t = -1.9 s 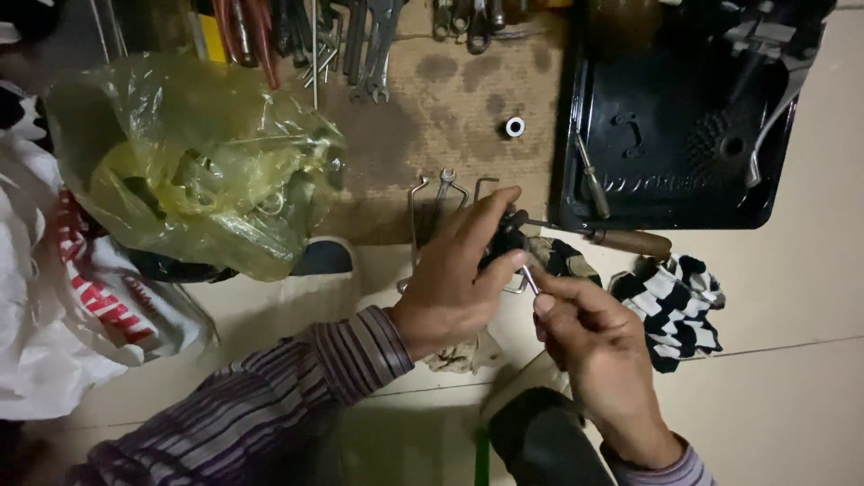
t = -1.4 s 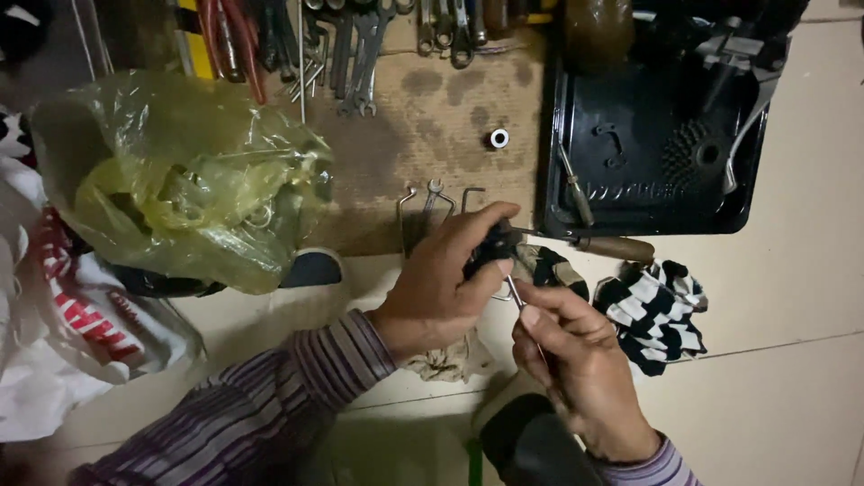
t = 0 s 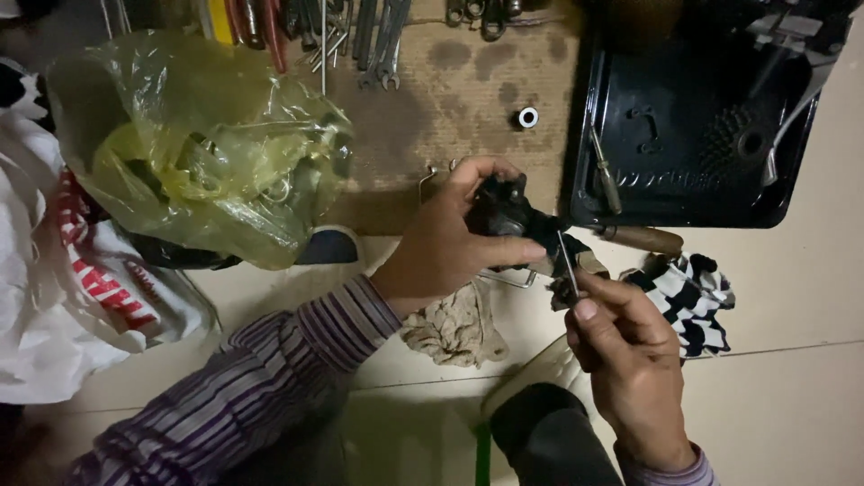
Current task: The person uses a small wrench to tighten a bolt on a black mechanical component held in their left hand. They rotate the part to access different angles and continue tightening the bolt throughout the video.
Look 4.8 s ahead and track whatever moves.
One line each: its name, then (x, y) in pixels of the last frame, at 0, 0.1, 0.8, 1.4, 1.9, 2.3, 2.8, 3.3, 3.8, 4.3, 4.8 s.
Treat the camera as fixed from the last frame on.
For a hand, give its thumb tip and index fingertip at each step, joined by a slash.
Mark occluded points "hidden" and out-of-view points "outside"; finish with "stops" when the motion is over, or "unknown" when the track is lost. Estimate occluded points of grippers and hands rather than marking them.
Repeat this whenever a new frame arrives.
black bicycle derailleur: (499, 209) (501, 215) (506, 229) (498, 212) (504, 245) (478, 226) (481, 224) (498, 237) (505, 242) (505, 234) (509, 228)
ring-handled metal forceps: (572, 281) (570, 282) (557, 284) (538, 269) (570, 303) (549, 312) (584, 296) (557, 307) (552, 290) (541, 285) (540, 279)
small black and beige rag: (543, 229) (541, 231) (531, 229) (524, 221) (543, 254) (515, 248) (537, 229) (520, 228) (527, 233) hidden hidden
left hand: (532, 259)/(516, 179) (538, 272)/(517, 177) (541, 279)/(510, 181) (505, 232)/(515, 180) (528, 271)/(533, 242) (496, 238)/(500, 225) (489, 253)/(495, 219) (503, 244)/(509, 220) (534, 280)/(528, 229) (530, 264)/(523, 257) (528, 259)/(516, 255)
right hand: (585, 309)/(578, 278) (584, 311)/(575, 280) (576, 310)/(560, 286) (558, 307)/(549, 272) (576, 314)/(551, 296) (557, 333)/(535, 334) (591, 339)/(569, 317) (572, 347)/(556, 297) (579, 340)/(562, 291) (575, 356)/(550, 287) (569, 341)/(552, 281)

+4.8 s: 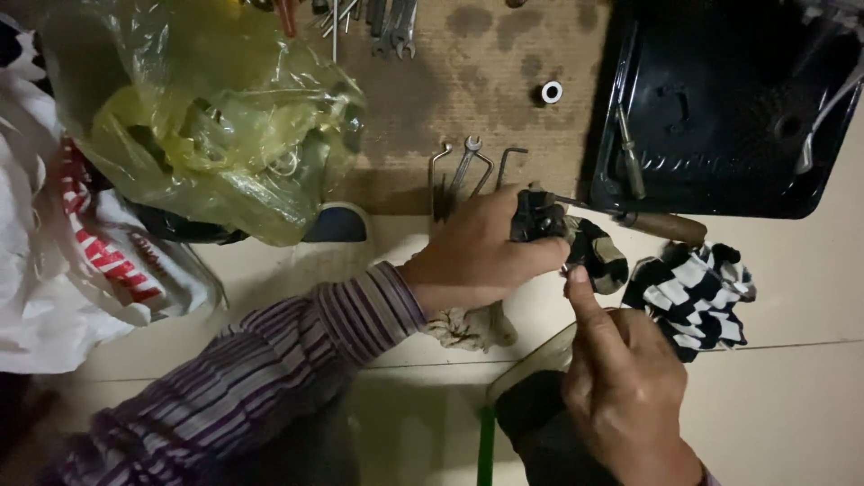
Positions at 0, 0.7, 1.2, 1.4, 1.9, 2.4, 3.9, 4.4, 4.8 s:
black bicycle derailleur: (536, 217) (521, 217) (523, 213) (523, 213) (522, 208) (496, 200) (531, 222) (532, 202) (522, 211)
ring-handled metal forceps: (564, 273) (556, 287) (558, 288) (552, 283) (575, 277) (597, 271) (575, 259) (591, 279) (581, 310)
small black and beige rag: hidden hidden hidden hidden hidden (549, 218) (558, 217) (562, 201) (555, 212)
left hand: (556, 252)/(541, 247) (543, 249)/(510, 258) (547, 252)/(520, 249) (548, 251)/(512, 271) (552, 240)/(524, 248) (524, 144)/(522, 200) (549, 272)/(549, 216) (563, 234)/(551, 156) (526, 219)/(538, 175)
right hand: (591, 339)/(578, 277) (566, 323)/(553, 276) (561, 319)/(550, 274) (571, 324)/(559, 274) (566, 312)/(555, 265) (605, 327)/(608, 284) (598, 312)/(587, 266) (609, 323)/(594, 280) (605, 351)/(585, 307)

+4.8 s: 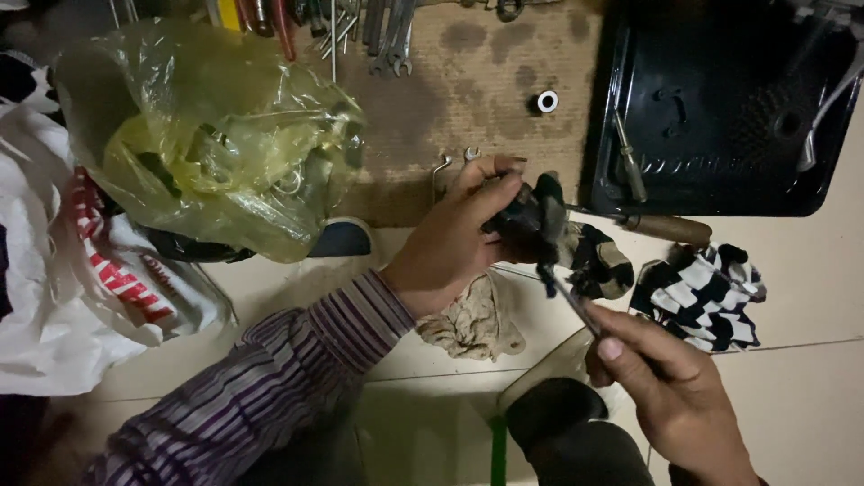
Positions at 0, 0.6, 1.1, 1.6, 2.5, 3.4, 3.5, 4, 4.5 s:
black bicycle derailleur: (517, 216) (528, 227) (534, 224) (527, 229) (512, 206) (515, 224) (514, 224) (512, 219) (513, 204)
ring-handled metal forceps: (581, 311) (576, 288) (560, 267) (556, 293) (583, 274) (545, 273) (545, 273) (544, 272) (540, 279)
left hand: (521, 224)/(531, 182) (521, 203)/(532, 191) (523, 221)/(536, 191) (514, 221)/(535, 195) (497, 200)/(504, 178) (499, 184)/(538, 193) (502, 184)/(540, 194) (495, 172)/(535, 173) (488, 163)/(518, 154)
right hand: (606, 350)/(585, 308) (594, 327)/(578, 286) (578, 323)/(568, 278) (567, 329)/(553, 289) (587, 321)/(581, 276) (549, 312)/(543, 270) (550, 314)/(543, 271) (549, 309)/(545, 266) (546, 321)/(539, 277)

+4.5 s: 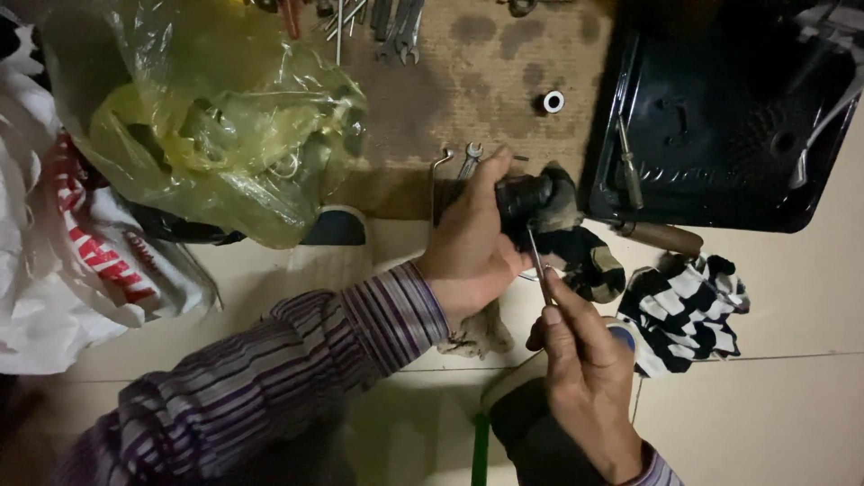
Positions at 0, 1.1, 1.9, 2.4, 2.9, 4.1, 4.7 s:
ring-handled metal forceps: (543, 278) (543, 264) (551, 279) (539, 268) (568, 280) (540, 268) (567, 279)
small black and beige rag: (558, 198) (561, 205) (563, 199) (556, 201) (548, 217) (544, 188) (547, 228)
left hand: (499, 157)/(527, 149) (512, 166)/(540, 161) (506, 160)/(533, 166) (510, 172)/(540, 174) (517, 178)/(541, 173) (522, 203)/(538, 182) (520, 169)/(545, 164)
right hand: (546, 321)/(542, 276) (543, 301)/(540, 261) (554, 322)/(553, 280) (542, 300)/(538, 260) (576, 313)/(570, 268) (547, 292)/(536, 252) (573, 312)/(567, 266)

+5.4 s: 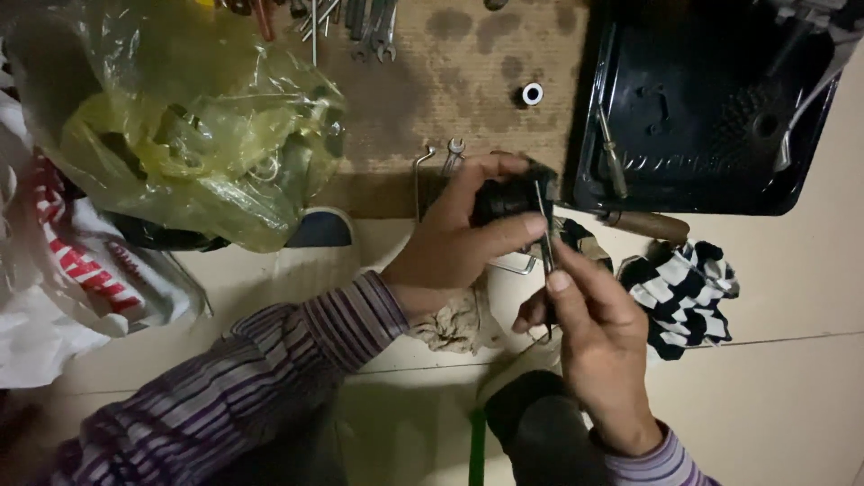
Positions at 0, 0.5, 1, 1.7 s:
black bicycle derailleur: (506, 203) (516, 208) (510, 220) (515, 208)
ring-handled metal forceps: (548, 257) (568, 272) (555, 276) (583, 272)
small black and beige rag: (543, 186) (554, 211) (552, 216) (552, 221)
left hand: (530, 230)/(524, 170) (540, 262)/(537, 175) (526, 268)/(539, 203) (487, 202)/(530, 172)
right hand: (556, 287)/(550, 245) (577, 308)/(572, 261) (572, 306)/(560, 267) (594, 309)/(586, 266)

